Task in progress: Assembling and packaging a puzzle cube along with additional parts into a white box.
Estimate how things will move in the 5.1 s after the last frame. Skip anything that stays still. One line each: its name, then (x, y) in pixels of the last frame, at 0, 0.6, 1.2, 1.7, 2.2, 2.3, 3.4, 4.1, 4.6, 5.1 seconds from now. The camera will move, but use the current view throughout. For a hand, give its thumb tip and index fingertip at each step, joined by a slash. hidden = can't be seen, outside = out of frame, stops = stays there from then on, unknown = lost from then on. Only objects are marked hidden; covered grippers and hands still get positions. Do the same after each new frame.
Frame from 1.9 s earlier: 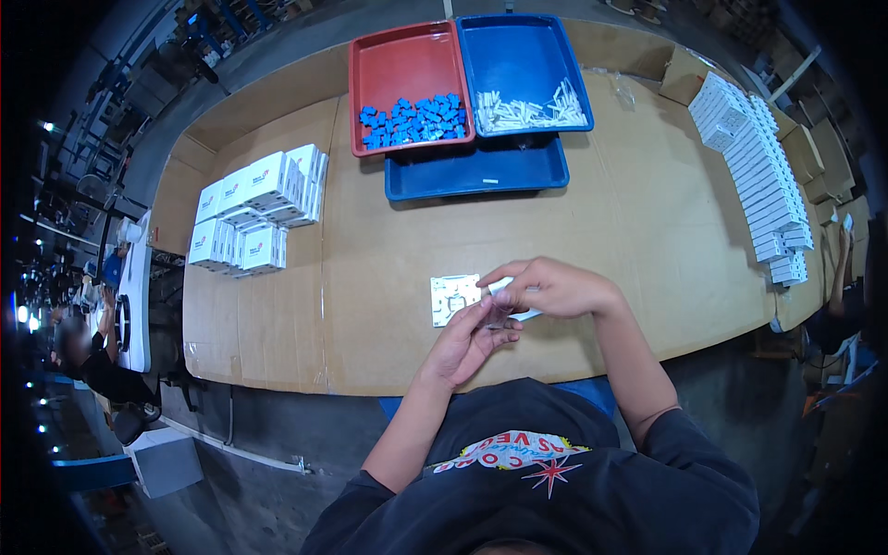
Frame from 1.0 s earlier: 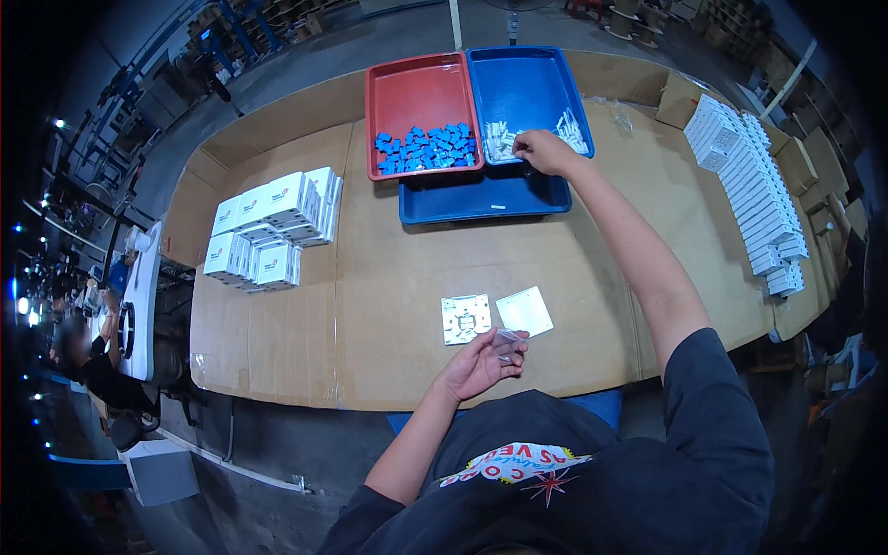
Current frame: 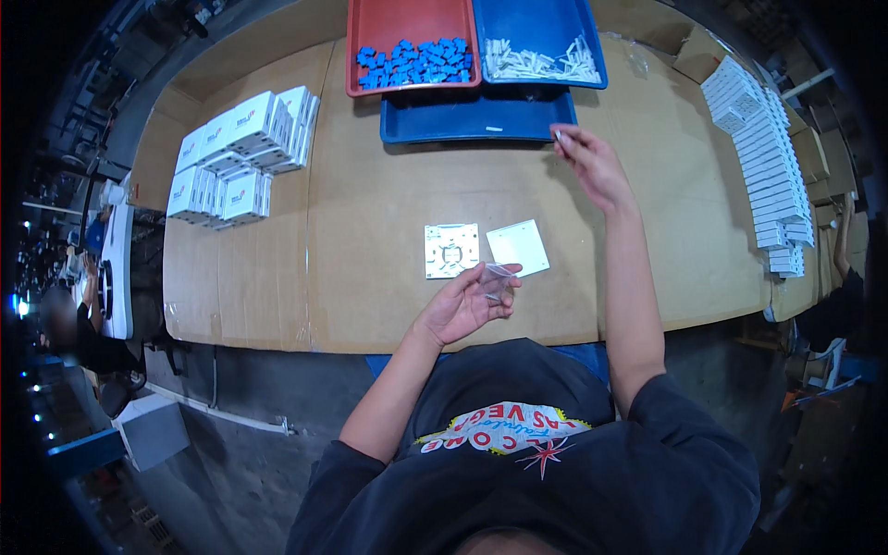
small white plastic peg: (561, 140) (508, 263) hidden hidden hidden hidden (482, 305) stops
small white plastic peg: hidden hidden hidden hidden hidden hidden hidden hidden (563, 123) (517, 260)
left hand: (477, 264)/(516, 269) (484, 263)/(511, 265) (478, 266)/(504, 266) (474, 261)/(502, 268) (475, 267)/(501, 266) (475, 267)/(501, 266) (471, 272)/(502, 279) (476, 283)/(502, 279) (464, 269)/(503, 273) (468, 268)/(507, 277)
right hand: (562, 137)/(553, 128) (516, 262)/(514, 254) (503, 276)/(494, 276) (502, 263)/(497, 267) (493, 267)/(485, 278) (494, 266)/(485, 276) (530, 183)/(521, 183) (562, 61)/(556, 61) (564, 123)/(560, 115) (515, 264)/(514, 258)

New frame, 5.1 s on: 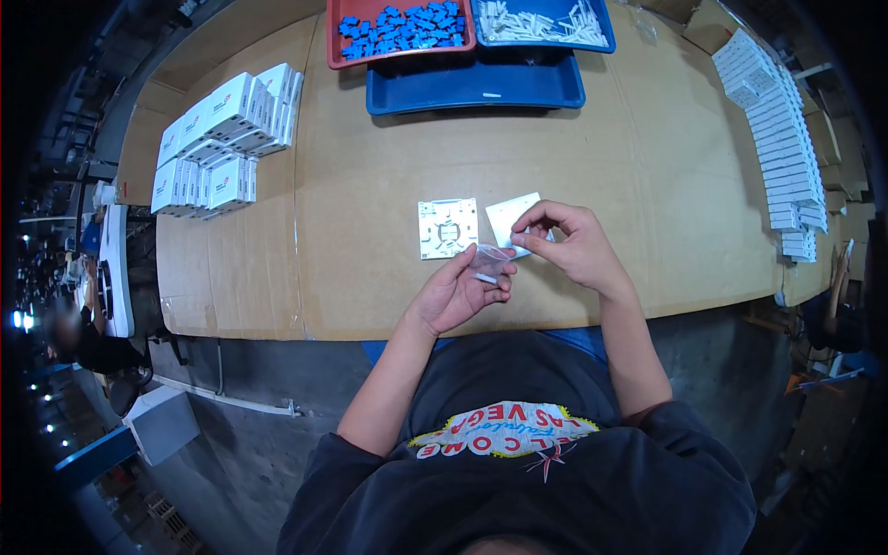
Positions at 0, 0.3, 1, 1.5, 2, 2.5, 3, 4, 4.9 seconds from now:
small white plastic peg: (520, 236) (499, 249) hidden hidden hidden hidden hidden hidden hidden
small white plastic peg: hidden hidden hidden hidden hidden hidden (584, 15) (502, 252) (498, 266)
left hand: (467, 244)/(510, 253) (471, 246)/(508, 255) (476, 240)/(507, 241) (475, 237)/(506, 235) (473, 256)/(507, 263) (480, 252)/(513, 258) (476, 252)/(513, 255) (481, 246)/(516, 252) (487, 257)/(512, 240)
right hand: (518, 240)/(518, 233) (508, 254)/(506, 245) (500, 250)/(491, 257) (494, 237)/(487, 253) (577, 75)/(570, 70) (576, 37)/(573, 37) (595, 9)/(592, 6) (517, 248)/(513, 242) (509, 256)/(502, 247)

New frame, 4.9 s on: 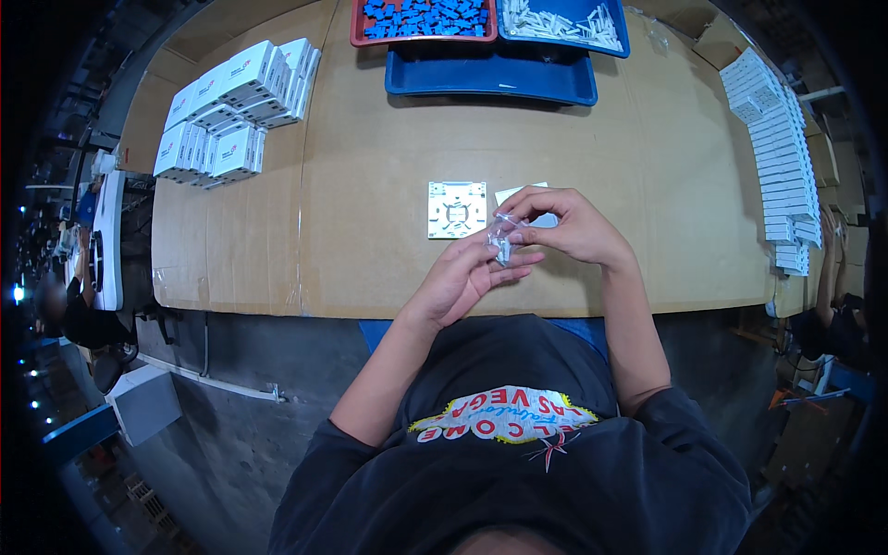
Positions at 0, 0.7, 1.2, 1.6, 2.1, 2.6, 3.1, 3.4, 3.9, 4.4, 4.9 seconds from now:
small clear zip bag: (504, 239) (498, 248) (497, 251) (496, 253) (495, 251) (495, 259) (488, 209) (480, 208) (498, 216) (503, 220) (495, 224)
small white plastic peg: hidden hidden hidden hidden hidden (608, 30) (579, 96) (545, 150) (507, 190) (501, 203) hidden
left hand: (494, 240)/(520, 226) (484, 227)/(515, 235) (495, 243)/(520, 248) (481, 231)/(517, 240) (483, 230)/(518, 240) (486, 240)/(518, 247) (464, 192)/(505, 186) (457, 189)/(495, 182) (474, 199)/(510, 196) (483, 205)/(513, 207) (477, 204)/(503, 206)
right hand: (517, 239)/(510, 231) (514, 235)/(496, 237) (503, 257)/(491, 259) (592, 47)/(585, 39) (586, 42)/(580, 32) (618, 26)/(607, 22) (589, 106)/(586, 105) (566, 147)/(554, 138) (525, 183)/(523, 172) (516, 205)/(513, 198) (521, 224)/(513, 216)

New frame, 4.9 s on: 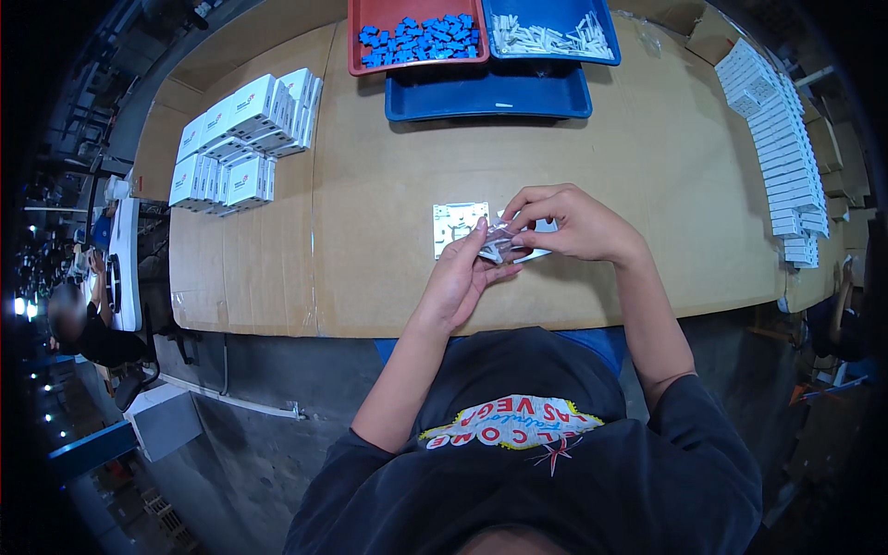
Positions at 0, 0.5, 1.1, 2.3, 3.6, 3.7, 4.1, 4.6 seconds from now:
left hand: (480, 225)/(506, 224) (496, 236)/(504, 234) (478, 228)/(485, 219) (487, 234)/(484, 223) (477, 222)/(487, 217) (471, 222)/(484, 216) (476, 233)/(487, 234) (484, 235)/(482, 230)
right hand: (523, 242)/(514, 235) (516, 226)/(514, 210) (505, 224)/(503, 218) (500, 227)/(498, 221) (513, 215)/(510, 217) (513, 221)/(508, 222) (524, 226)/(512, 220) (506, 246)/(496, 216)

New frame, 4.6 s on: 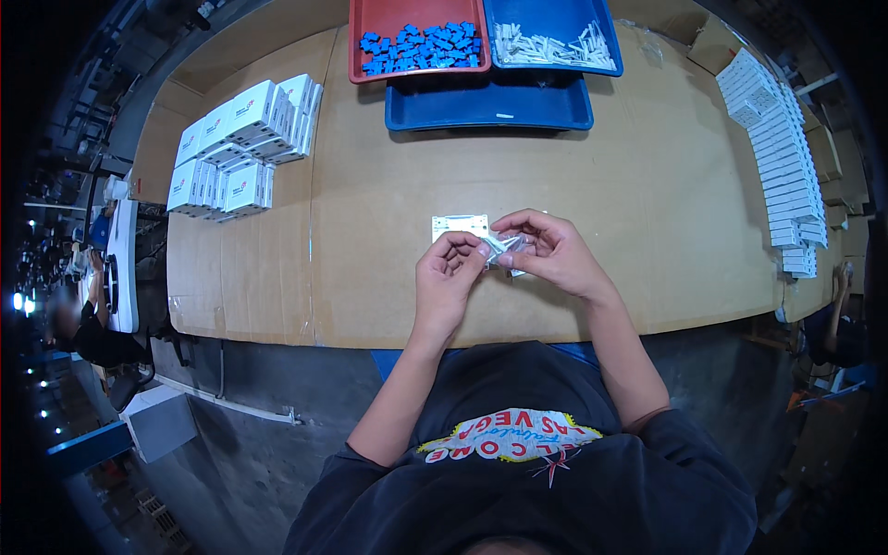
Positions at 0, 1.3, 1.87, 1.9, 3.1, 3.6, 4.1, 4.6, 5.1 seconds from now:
small clear zip bag: (502, 248) (489, 238) (490, 236) (490, 238) (466, 231) (465, 245) stops
left hand: (482, 249)/(480, 243) (483, 252)/(474, 225) (481, 250)/(479, 233) (480, 254)/(480, 237) (457, 241)/(459, 222) (449, 251)/(448, 241) (456, 268)/(456, 250) (462, 280)/(455, 258) (465, 276)/(445, 231)
right hand: (504, 260)/(494, 229) (510, 241)/(504, 208) (514, 229)/(504, 212) (515, 229)/(504, 212) (485, 234)/(480, 223) (483, 249)/(484, 242) (487, 252)/(489, 248) (488, 259)/(491, 251) (458, 81)/(450, 75)

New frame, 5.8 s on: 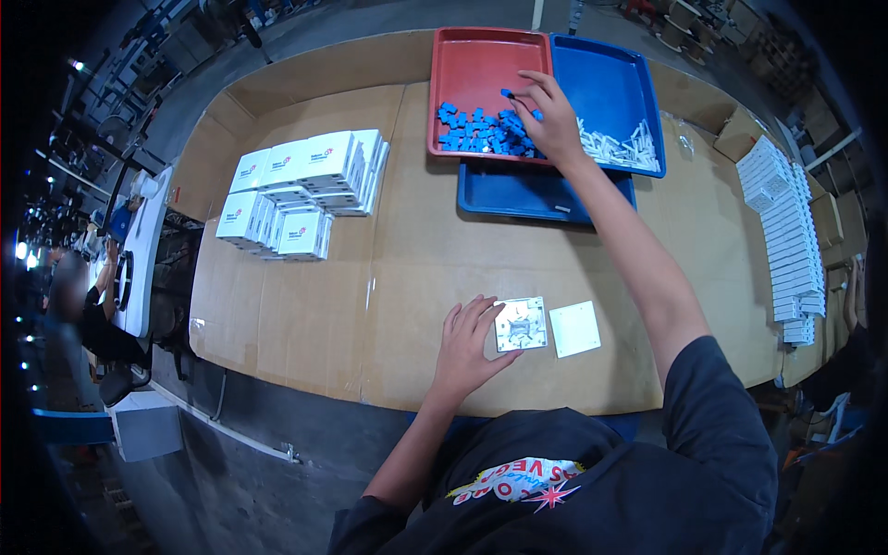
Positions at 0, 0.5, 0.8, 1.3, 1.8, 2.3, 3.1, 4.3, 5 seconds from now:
small clear zip bag: (519, 327) (517, 324) (525, 321) (522, 322) hidden hidden (507, 316) (509, 337) (533, 341)
white square molded base plate: (520, 323) (522, 323) (530, 319) (524, 321) (520, 323) (520, 322) (507, 313) (510, 342) (535, 346)
plain white square cover: (574, 329) (574, 329) (574, 329) (574, 329) (574, 329) (574, 329) (576, 332) (584, 329) (553, 321)
small blue plastic connector: (506, 94) (612, 201) (563, 274) (529, 303) (511, 306) (506, 306) (487, 301) (533, 354) (557, 360)
left hand: (517, 351)/(501, 307) (514, 351)/(501, 307) (523, 346)/(501, 298) (525, 346)/(499, 297) (524, 346)/(499, 295) (521, 346)/(499, 294) (525, 339)/(484, 293) (464, 321)/(523, 312) (492, 317)/(546, 318)
right hand: (517, 104)/(519, 94) (625, 207)/(626, 193) (569, 282)/(566, 263) (532, 317)/(528, 290) (519, 317)/(515, 296) (514, 317)/(511, 300) (580, 354)/(576, 325) (578, 333)/(574, 295) (559, 321)/(535, 301)

